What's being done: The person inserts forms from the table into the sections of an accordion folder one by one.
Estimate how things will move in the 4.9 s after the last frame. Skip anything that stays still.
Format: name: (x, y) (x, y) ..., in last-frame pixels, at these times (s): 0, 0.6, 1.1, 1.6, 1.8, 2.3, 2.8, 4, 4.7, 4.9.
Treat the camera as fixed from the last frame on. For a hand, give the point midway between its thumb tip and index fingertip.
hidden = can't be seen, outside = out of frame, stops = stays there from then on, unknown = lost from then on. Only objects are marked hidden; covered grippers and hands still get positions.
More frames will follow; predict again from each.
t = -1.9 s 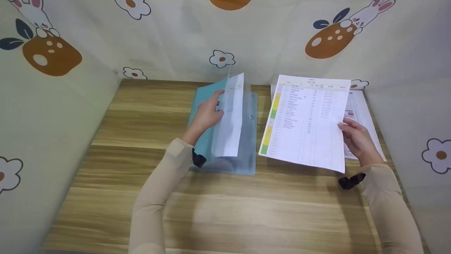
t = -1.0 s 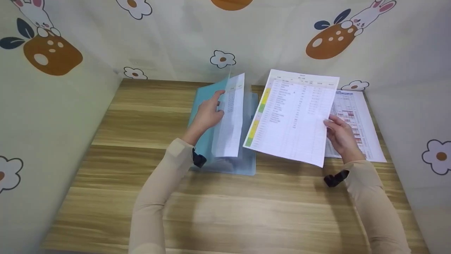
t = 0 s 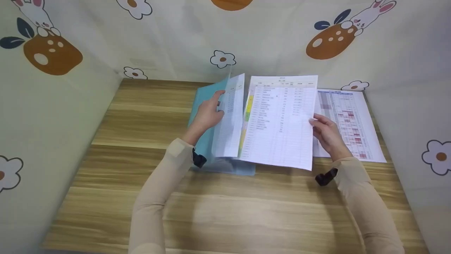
white form with yellow-green side stripe: (279, 121) (269, 122) (263, 124) (259, 123) (258, 122) (256, 122) (253, 122) (250, 121) (247, 121) (246, 121)
right hand: (308, 119) (298, 119) (290, 121) (282, 117) (280, 116) (273, 116) (266, 115) (254, 115) (249, 115) (247, 115)

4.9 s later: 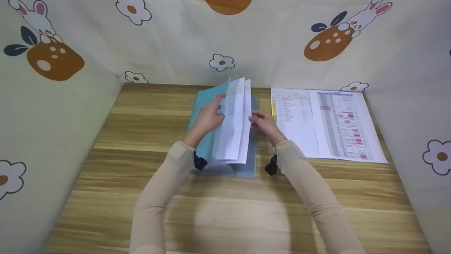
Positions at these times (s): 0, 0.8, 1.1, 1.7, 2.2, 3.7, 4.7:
right hand: (247, 117) (242, 119) (241, 119) (244, 121) (262, 118) (335, 125) (371, 141)

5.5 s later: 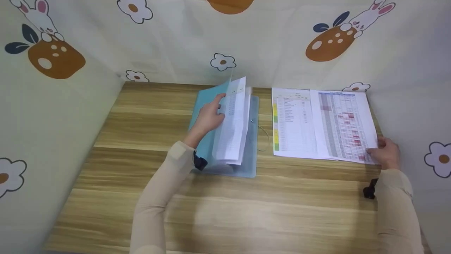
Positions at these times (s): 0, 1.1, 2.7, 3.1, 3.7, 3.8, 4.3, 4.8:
white form with blue header and red cells: (345, 126) (345, 126) (336, 129) (336, 129) (337, 123) (335, 124) (322, 124) (308, 123)
right hand: (371, 147) (373, 146) (358, 145) (356, 142) (360, 139) (359, 139) (346, 138) (331, 138)

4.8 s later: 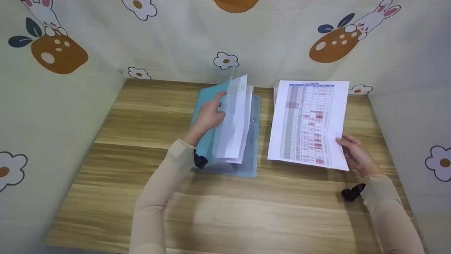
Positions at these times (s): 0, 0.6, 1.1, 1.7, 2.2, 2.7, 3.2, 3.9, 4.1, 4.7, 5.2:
white form with blue header and red cells: (310, 123) (299, 118) (299, 118) (291, 125) (283, 130) (277, 129) (271, 129) (268, 128) (266, 128) (264, 128) (261, 129)
right hand: (333, 139) (322, 136) (321, 136) (313, 140) (308, 142) (303, 140) (295, 139) (285, 138) (282, 138) (275, 138) (269, 138)

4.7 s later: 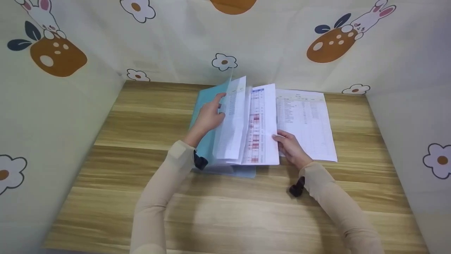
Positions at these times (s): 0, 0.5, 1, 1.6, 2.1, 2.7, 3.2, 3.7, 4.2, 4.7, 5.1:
white form with blue header and red cells: (258, 126) (255, 126) (254, 126) (251, 126) (250, 126) (247, 127) (247, 128) (246, 128) (247, 128) hidden hidden
right hand: (269, 136) (263, 136) (259, 134) (254, 132) (250, 133) (246, 134) (243, 134) (245, 138) (244, 140) (251, 137) (272, 131)

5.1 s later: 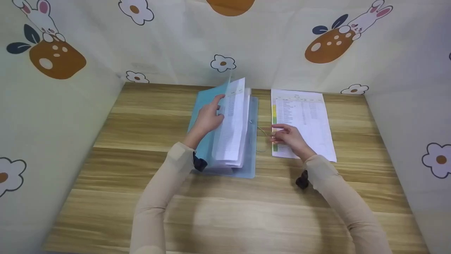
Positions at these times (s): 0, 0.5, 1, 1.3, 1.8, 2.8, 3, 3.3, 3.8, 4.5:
right hand: (271, 132) (301, 121) (321, 123) (326, 127) (325, 131) (327, 135) (327, 136) (327, 138) (330, 139) (325, 142)

